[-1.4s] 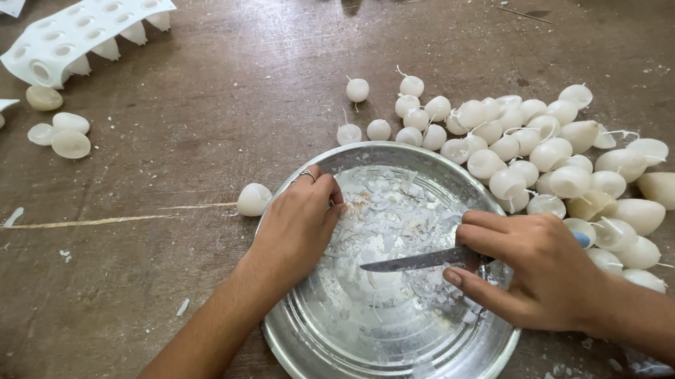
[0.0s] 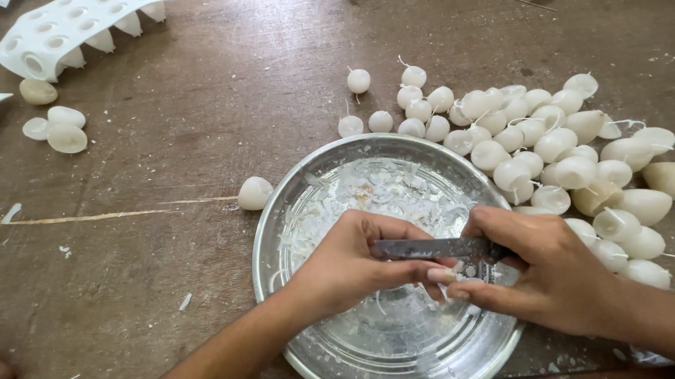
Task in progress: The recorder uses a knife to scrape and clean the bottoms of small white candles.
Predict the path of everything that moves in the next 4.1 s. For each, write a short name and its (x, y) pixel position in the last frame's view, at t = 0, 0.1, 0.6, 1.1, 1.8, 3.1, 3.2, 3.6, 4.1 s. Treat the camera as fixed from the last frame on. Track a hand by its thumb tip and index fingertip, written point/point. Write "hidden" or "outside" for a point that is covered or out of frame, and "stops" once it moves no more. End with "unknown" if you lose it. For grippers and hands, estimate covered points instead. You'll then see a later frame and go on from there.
knife with blue handle: (464, 248) (471, 257) (477, 268) (483, 265) (474, 279) (470, 258) (468, 262) (473, 257) (472, 251)
left hand: (434, 273)/(440, 261) (436, 276)/(444, 265) (435, 288)/(452, 271) (435, 292)/(448, 283) (375, 247)/(394, 233) (440, 277)/(451, 260) (438, 277)/(449, 257) (446, 281)/(452, 234) (445, 269)/(454, 218)
right hand: (460, 290)/(474, 250) (463, 296)/(479, 262) (473, 292)/(477, 292) (475, 315)/(487, 279) (467, 305)/(502, 287) (459, 284)/(464, 278) (460, 285)/(470, 283) (461, 296)/(482, 272) (460, 296)/(479, 260)

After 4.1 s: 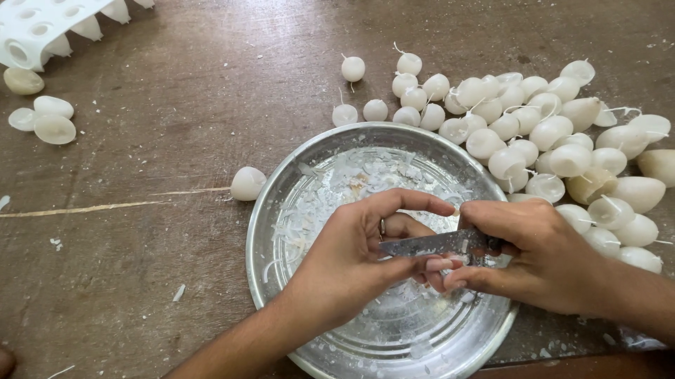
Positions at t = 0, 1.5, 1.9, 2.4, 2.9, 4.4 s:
knife with blue handle: (466, 242) (452, 232) (455, 227) (462, 246) (469, 240) (485, 240)
small white wax piece: hidden hidden hidden (452, 262) (453, 260) (467, 260)
left hand: (438, 259)/(447, 209) (380, 268)/(397, 206) (372, 284)/(355, 276) (443, 272)/(440, 262) (434, 267)/(447, 254) (451, 266)/(452, 269)
right hand: (454, 287)/(473, 251) (451, 254)/(463, 241) (445, 246)/(459, 235) (453, 286)/(471, 258) (459, 266)/(485, 256) (474, 287)/(468, 253)

